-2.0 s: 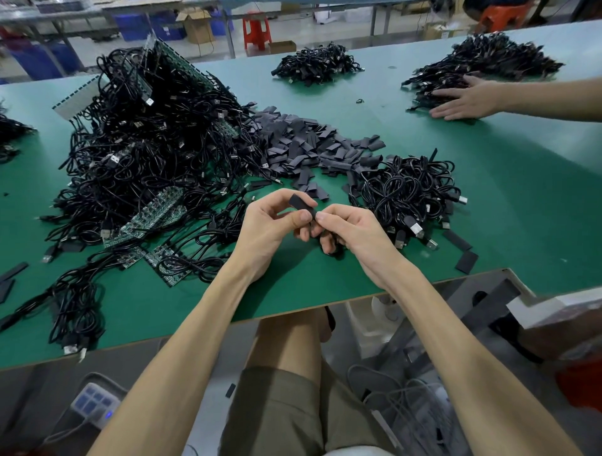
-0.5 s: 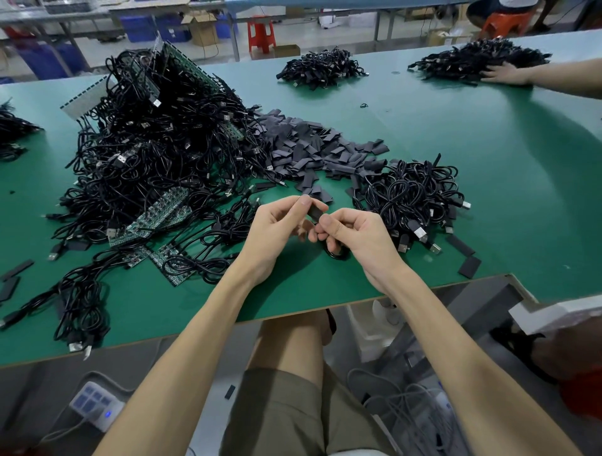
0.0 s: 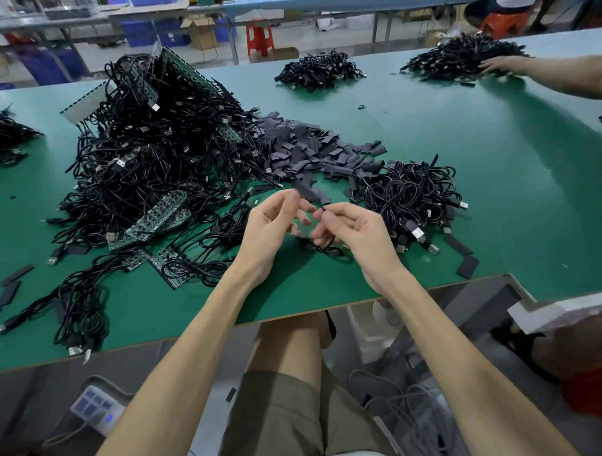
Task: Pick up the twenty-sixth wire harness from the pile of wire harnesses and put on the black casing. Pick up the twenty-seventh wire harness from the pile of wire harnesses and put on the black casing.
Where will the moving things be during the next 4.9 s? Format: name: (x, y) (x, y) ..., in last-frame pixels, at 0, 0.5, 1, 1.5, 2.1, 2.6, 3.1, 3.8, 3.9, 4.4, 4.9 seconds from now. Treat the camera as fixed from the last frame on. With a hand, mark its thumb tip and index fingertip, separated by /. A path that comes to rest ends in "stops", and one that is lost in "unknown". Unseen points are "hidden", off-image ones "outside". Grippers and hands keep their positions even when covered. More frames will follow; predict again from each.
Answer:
black USB wire harness: (327, 248) (331, 254) (331, 220) hidden hidden hidden hidden hidden hidden hidden hidden
flat black casing: (307, 193) (353, 180) (350, 186) hidden hidden hidden hidden hidden hidden hidden hidden
circuit board strip with attached black cables: (200, 252) (200, 252) (200, 252) (200, 252) (231, 254) (280, 266) (269, 255) (284, 245) (286, 245) (290, 233) (292, 227)
left hand: (296, 192)/(313, 202) (329, 213)/(324, 235) (333, 208)/(331, 212) (364, 179)/(372, 170) (251, 234)/(234, 218) (293, 201)/(292, 198) (261, 228)/(271, 224) (297, 268)/(288, 231) (299, 282)/(295, 246) (287, 235)/(286, 235) (292, 240)/(289, 236)
right hand: (324, 218)/(317, 217) (345, 200)/(339, 205) (348, 201)/(328, 210) (327, 213)/(320, 215) (325, 216)/(320, 216) (309, 226)/(310, 216) (282, 291)/(290, 205) (313, 213)/(318, 222) (315, 211)/(320, 222) (303, 236)/(301, 222) (305, 243)/(306, 238)

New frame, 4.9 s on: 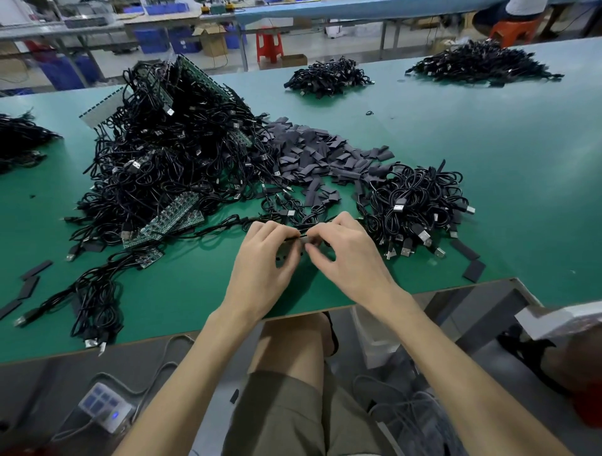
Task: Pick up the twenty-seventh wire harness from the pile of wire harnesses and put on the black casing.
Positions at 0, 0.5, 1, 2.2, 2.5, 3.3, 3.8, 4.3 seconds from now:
circuit board strip with attached black cables: (299, 229) (296, 229) (296, 230) (277, 231) (279, 221) (236, 222) (226, 239) (217, 237)
black USB wire harness: hidden hidden hidden (316, 225) (314, 224) (368, 235) (332, 273) (331, 265)
left hand: (298, 243)/(295, 238) (297, 247)/(295, 246) (295, 244)/(294, 244) (262, 249)/(257, 219) (286, 226)/(281, 211) (225, 231)/(223, 217) (275, 227)/(287, 198) (283, 219)/(288, 213)
right hand: (311, 246)/(312, 241) (307, 247)/(311, 244) (307, 243)/(305, 237) (323, 225)/(320, 228) (322, 230)/(318, 231) (391, 201)/(383, 201) (334, 193)/(326, 198) (335, 197)/(324, 196)

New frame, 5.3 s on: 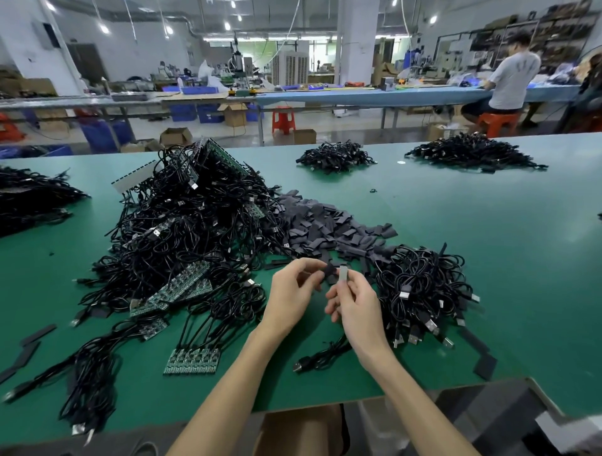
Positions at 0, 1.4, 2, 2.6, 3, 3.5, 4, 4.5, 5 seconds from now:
flat black casing: (328, 271) (309, 264) (309, 266) (311, 267) (311, 267) (320, 272) (312, 270) (317, 275) (323, 277)
left hand: (318, 274)/(324, 267) (312, 269)/(313, 251) (311, 268)/(312, 252) (313, 272)/(315, 255) (312, 272)/(316, 255) (324, 278)/(321, 261) (311, 266)/(311, 253) (316, 269)/(316, 257) (321, 275)/(320, 267)
right hand: (340, 278)/(330, 279) (330, 283)/(326, 292) (328, 285)/(325, 294) (331, 283)/(326, 292) (328, 285)/(322, 296) (332, 283)/(327, 288) (321, 289)/(318, 296) (327, 287)/(324, 299) (331, 284)/(324, 296)

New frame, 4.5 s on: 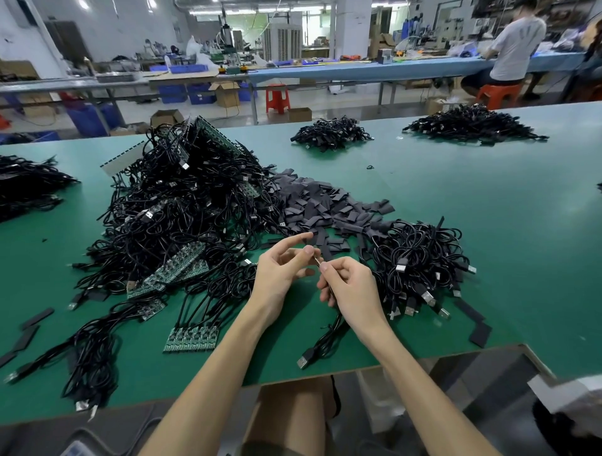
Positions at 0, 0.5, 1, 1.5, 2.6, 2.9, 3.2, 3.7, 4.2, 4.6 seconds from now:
left hand: (312, 246)/(312, 234) (317, 252)/(317, 244) (316, 256)/(321, 246) (312, 253)/(320, 249) (313, 257)/(324, 253) (317, 255)/(325, 251) (317, 255)/(324, 254) (319, 258)/(323, 257) (320, 255)/(328, 252) (319, 258)/(325, 251)
right hand: (324, 264)/(322, 276) (328, 260)/(322, 273) (328, 261)/(317, 277) (321, 265)/(309, 275) (315, 266)/(310, 280) (317, 266)/(311, 282) (317, 267)/(311, 282) (320, 266)/(313, 283) (322, 264)/(317, 281) (321, 264)/(318, 282)

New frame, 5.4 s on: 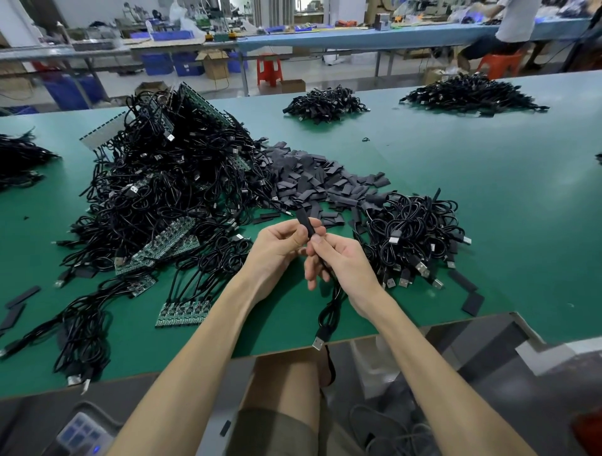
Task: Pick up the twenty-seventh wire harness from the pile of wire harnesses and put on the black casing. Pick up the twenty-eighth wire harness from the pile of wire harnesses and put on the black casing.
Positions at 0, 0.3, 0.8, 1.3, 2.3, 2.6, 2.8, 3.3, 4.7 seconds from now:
black USB wire harness: (332, 306) (332, 306) (331, 306) (330, 305) (327, 301) (321, 295) (315, 299) (318, 272) hidden
flat black casing: (306, 222) (306, 223) (306, 223) (308, 222) (304, 225) (296, 222) (297, 223) (350, 210) hidden
left hand: (309, 228)/(319, 227) (311, 229)/(322, 228) (311, 230)/(322, 228) (314, 228)/(323, 223) (302, 217)/(312, 215) (292, 215)/(297, 207) (294, 215)/(297, 207) (316, 246)/(317, 254) (256, 260)/(231, 249)
right hand: (313, 238)/(309, 256) (315, 238)/(311, 258) (318, 237)/(313, 258) (318, 230)/(310, 254) (306, 241)/(300, 256) (299, 247)/(295, 253) (298, 250)/(294, 259) (321, 229)/(320, 239) (313, 238)/(305, 243)

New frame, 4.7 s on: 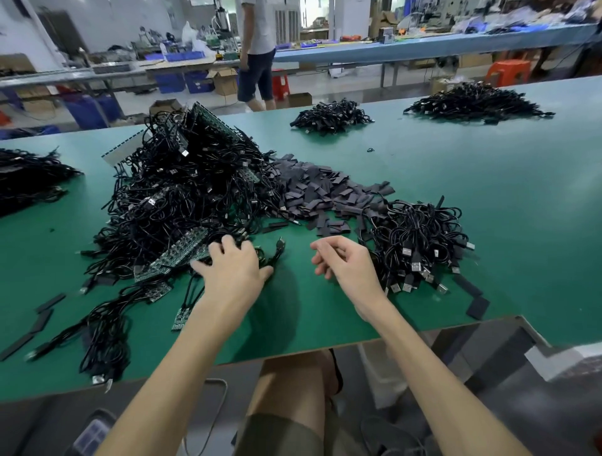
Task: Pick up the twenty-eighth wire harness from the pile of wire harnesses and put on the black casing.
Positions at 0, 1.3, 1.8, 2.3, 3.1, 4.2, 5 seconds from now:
circuit board strip with attached black cables: (212, 284) (294, 252) (307, 254) (307, 260) (303, 268) (295, 276) (291, 280)
black USB wire harness: hidden hidden hidden hidden (285, 248) (295, 210) (311, 247)
left hand: (267, 267)/(243, 256) (302, 259)/(297, 266) (297, 255)/(298, 253) (294, 258)/(291, 266) (284, 219)/(281, 228) (314, 80)/(324, 94) (339, 214)/(341, 211)
right hand: (321, 245)/(313, 250) (327, 230)/(312, 243) (303, 258)/(303, 260) (300, 262)/(305, 272) (291, 272)/(295, 275) (281, 285)/(287, 274) (312, 236)/(322, 225)

